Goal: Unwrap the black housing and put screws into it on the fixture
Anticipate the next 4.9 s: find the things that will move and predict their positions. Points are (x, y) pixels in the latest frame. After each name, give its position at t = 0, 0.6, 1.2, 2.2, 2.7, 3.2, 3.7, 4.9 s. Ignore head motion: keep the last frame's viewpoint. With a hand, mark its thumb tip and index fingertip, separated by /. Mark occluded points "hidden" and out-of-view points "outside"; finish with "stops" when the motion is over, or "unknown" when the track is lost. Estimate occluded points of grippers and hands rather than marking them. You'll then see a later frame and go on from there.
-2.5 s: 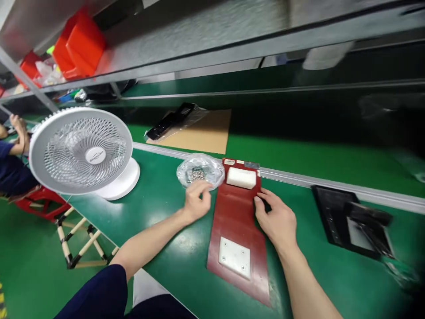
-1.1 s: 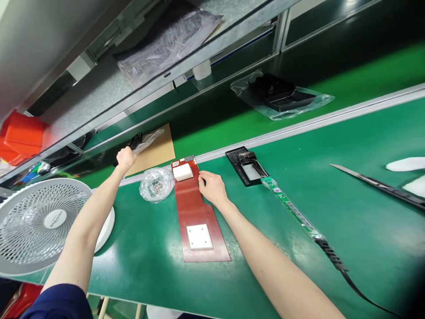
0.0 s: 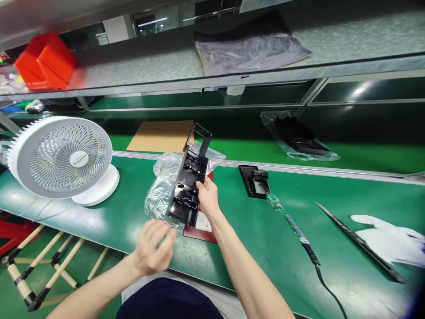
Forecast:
black plastic housing: (191, 175) (188, 190) (168, 193) (188, 181) (187, 185) (180, 206) (201, 234) (249, 185)
clear plastic wrapping bag: (169, 186) (171, 206) (169, 195) (142, 175) stops
left hand: (168, 235)/(176, 226) (167, 200)/(169, 197) (174, 209)/(174, 202) (129, 183)/(122, 174) (154, 206)/(158, 196) (188, 199)/(191, 201) (195, 213)/(189, 213) (216, 180)/(210, 182)
right hand: (195, 180)/(193, 175) (200, 195)/(204, 185) (183, 194)/(181, 191) (198, 183)/(199, 185) (197, 190)/(198, 192) (197, 216)/(195, 222) (206, 227)/(203, 237) (322, 165)/(314, 153)

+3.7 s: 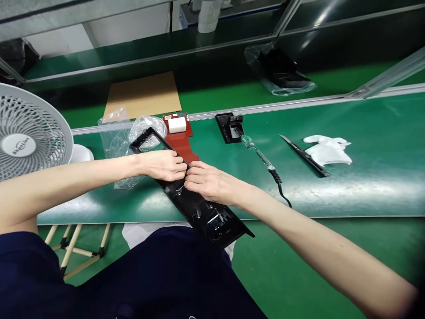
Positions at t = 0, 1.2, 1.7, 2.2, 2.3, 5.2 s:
black plastic housing: (186, 189) (201, 118) (189, 134) (182, 144) (181, 145) (175, 145)
left hand: (182, 169)/(176, 171) (197, 130)/(192, 134) unknown
right hand: (193, 179)/(192, 188) (336, 53)/(322, 42) (222, 175)/(217, 171) (183, 197)/(186, 182) (183, 199)/(186, 183) (149, 134)/(148, 137)

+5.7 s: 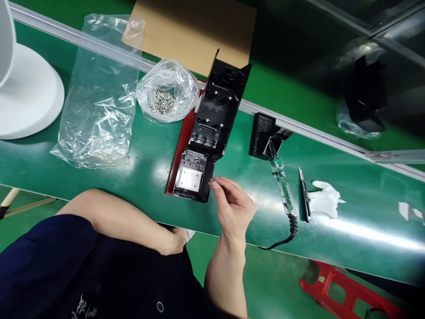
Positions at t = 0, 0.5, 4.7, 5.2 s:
right hand: (212, 181)/(211, 177) (216, 188)/(219, 182) (158, 126)/(161, 134) (170, 115)/(177, 123)

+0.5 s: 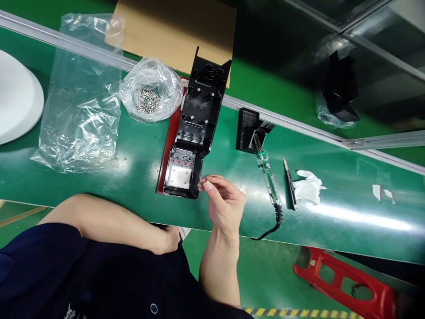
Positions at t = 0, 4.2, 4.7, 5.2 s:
right hand: (203, 182)/(205, 177) (142, 125)/(146, 132) (153, 112)/(161, 120) (181, 172)/(183, 163)

